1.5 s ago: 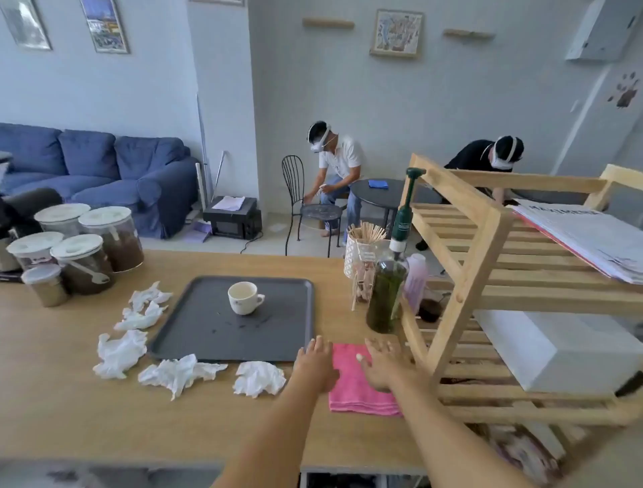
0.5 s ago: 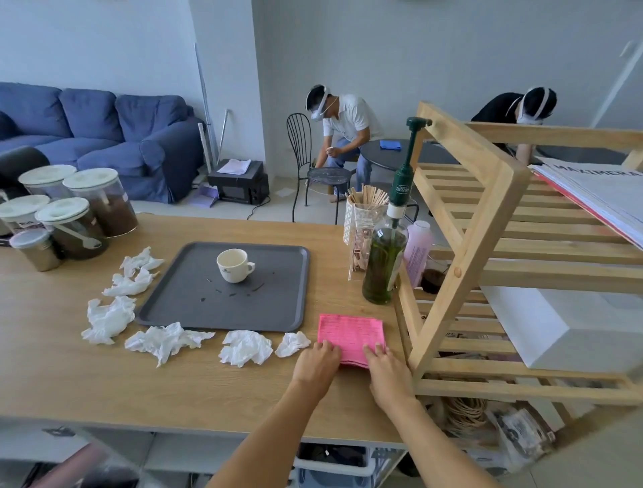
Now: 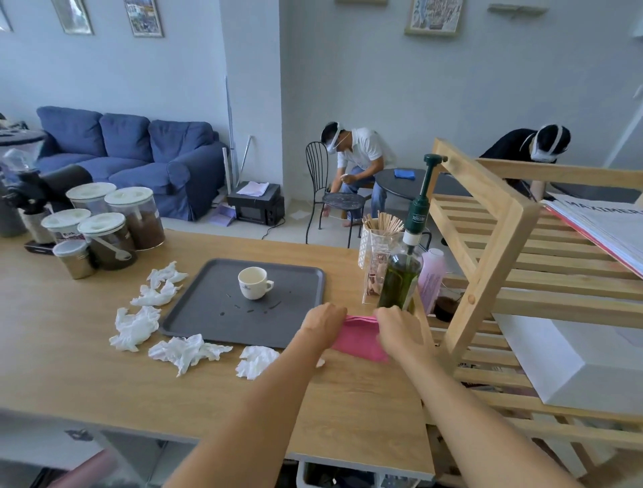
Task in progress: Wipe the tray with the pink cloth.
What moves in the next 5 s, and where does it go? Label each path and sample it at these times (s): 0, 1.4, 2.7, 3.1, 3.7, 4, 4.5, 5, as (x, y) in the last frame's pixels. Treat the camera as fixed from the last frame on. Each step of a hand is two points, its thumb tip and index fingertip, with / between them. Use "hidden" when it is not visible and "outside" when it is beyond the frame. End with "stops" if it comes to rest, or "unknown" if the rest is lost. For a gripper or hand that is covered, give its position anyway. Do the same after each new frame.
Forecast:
pink cloth: (360, 337) (243, 323) (290, 303) (289, 295) (265, 311) (242, 318) (214, 305) (212, 293)
left hand: (325, 317)/(333, 318) (231, 339)/(235, 332) (183, 304)/(178, 288) (180, 304)/(177, 287) stops
right hand: (390, 330)/(382, 328) (244, 344)/(241, 326) (282, 300)/(291, 286) (281, 301)/(288, 284) (266, 334)/(259, 306) (243, 339)/(236, 312) (215, 323)/(214, 299) (211, 311)/(211, 290)

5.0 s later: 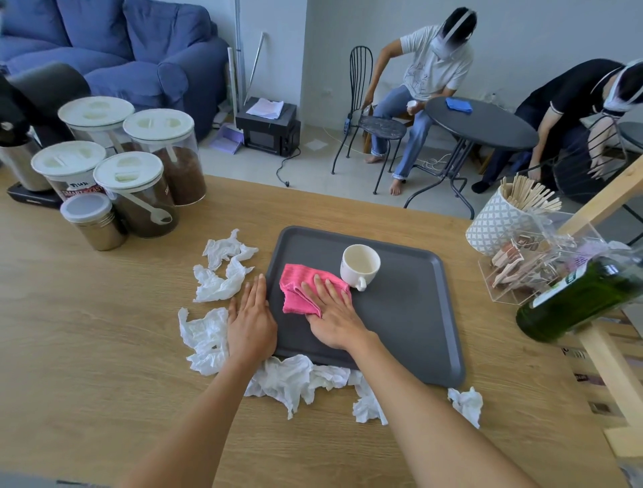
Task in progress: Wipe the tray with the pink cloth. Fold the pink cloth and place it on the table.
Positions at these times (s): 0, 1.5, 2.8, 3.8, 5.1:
pink cloth: (312, 290) (395, 308) (314, 304) (416, 322) (557, 434)
left hand: (261, 300)/(255, 272) (260, 304)/(254, 276) (307, 308)/(290, 293) (370, 307)/(373, 303) (536, 450)/(536, 427)
right hand: (309, 311)/(302, 280) (400, 331)/(384, 295) (362, 328)/(345, 307) (461, 329)/(439, 330) (598, 467)/(579, 422)

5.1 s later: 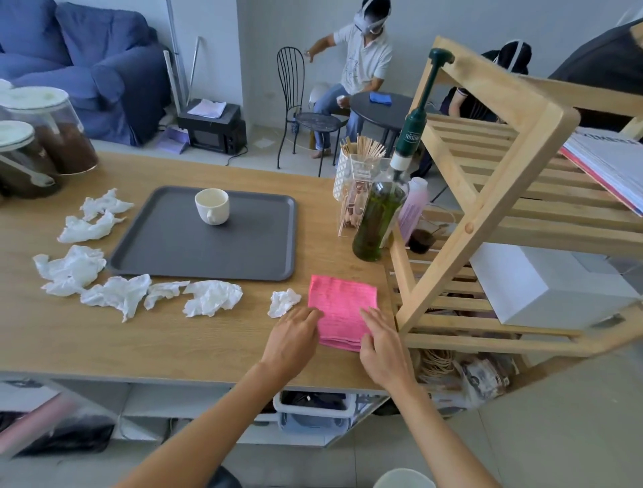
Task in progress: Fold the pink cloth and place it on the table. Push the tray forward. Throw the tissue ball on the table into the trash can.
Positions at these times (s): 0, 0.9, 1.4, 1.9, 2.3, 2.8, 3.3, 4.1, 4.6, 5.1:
gray tray: (209, 233) (209, 233) (209, 233) (217, 234) (228, 229) (239, 217) (244, 215) (252, 213) stops
white cup: (212, 206) (212, 206) (212, 206) (213, 205) (221, 199) (230, 186) stops
crumpled white tissue: (212, 297) (212, 297) (212, 297) (212, 297) (212, 297) (212, 297) (212, 297) (212, 297) (209, 298) (179, 292)
small crumpled white tissue: (283, 302) (283, 302) (283, 302) (283, 302) (283, 302) (283, 302) (283, 302) (283, 302) (283, 302) (231, 288)
left hand: (314, 318)/(323, 306) (329, 308)/(319, 280) (219, 259)/(209, 241) (154, 265)/(158, 258) (158, 259)/(168, 243) (176, 238)/(183, 225) (173, 236)/(181, 223) (140, 267)/(139, 264) (143, 302)/(129, 290) (112, 290)/(122, 282)
right hand: (364, 328)/(360, 302) (344, 304)/(357, 280) (278, 258)/(291, 239) (244, 270)/(251, 255) (248, 263)/(256, 249) (258, 244)/(264, 231) (258, 241)/(266, 228) (242, 270)/(259, 255) (220, 296)/(246, 281) (163, 280)/(203, 273)

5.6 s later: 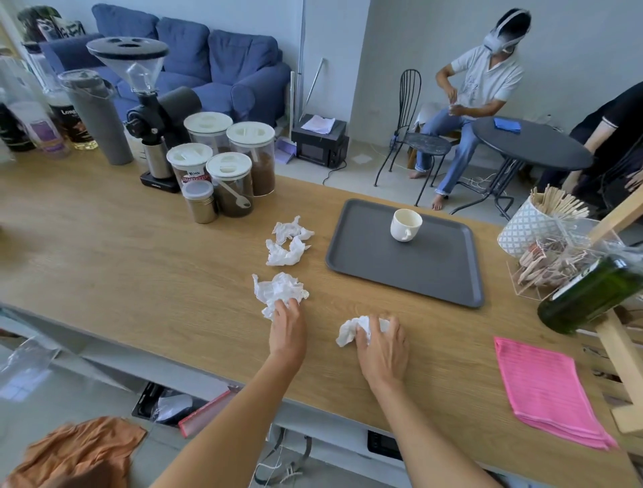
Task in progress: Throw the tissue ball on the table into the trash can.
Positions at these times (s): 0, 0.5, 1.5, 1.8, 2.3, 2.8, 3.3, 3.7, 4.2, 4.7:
large crumpled white tissue: (280, 292) (303, 311) (470, 377) (591, 475) outside outside outside outside outside hidden
crumpled white tissue: (360, 329) (363, 338) (563, 463) outside outside outside outside outside hidden hidden
left hand: (292, 320)/(293, 305) (300, 319)/(296, 314) (476, 379)/(459, 379) (606, 477)/(580, 466) outside outside outside outside outside outside
right hand: (357, 332)/(369, 320) (377, 345)/(364, 323) (561, 465)/(559, 448) outside outside outside outside outside outside outside

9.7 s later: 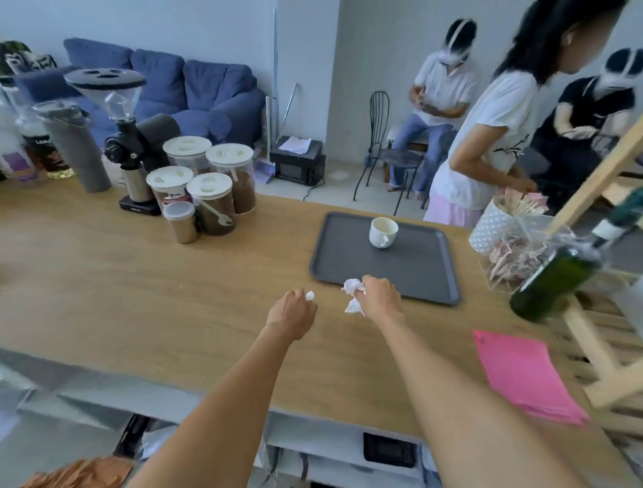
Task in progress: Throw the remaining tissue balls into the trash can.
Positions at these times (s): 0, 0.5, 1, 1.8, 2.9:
crumpled white tissue: (354, 296) (478, 368) outside outside outside
crumpled white tissue: (309, 296) (432, 349) (622, 465) outside outside
left hand: (308, 297)/(300, 300) (426, 356)/(426, 343) outside/(637, 463) outside outside
right hand: (364, 290)/(368, 297) (497, 383)/(500, 388) outside outside outside

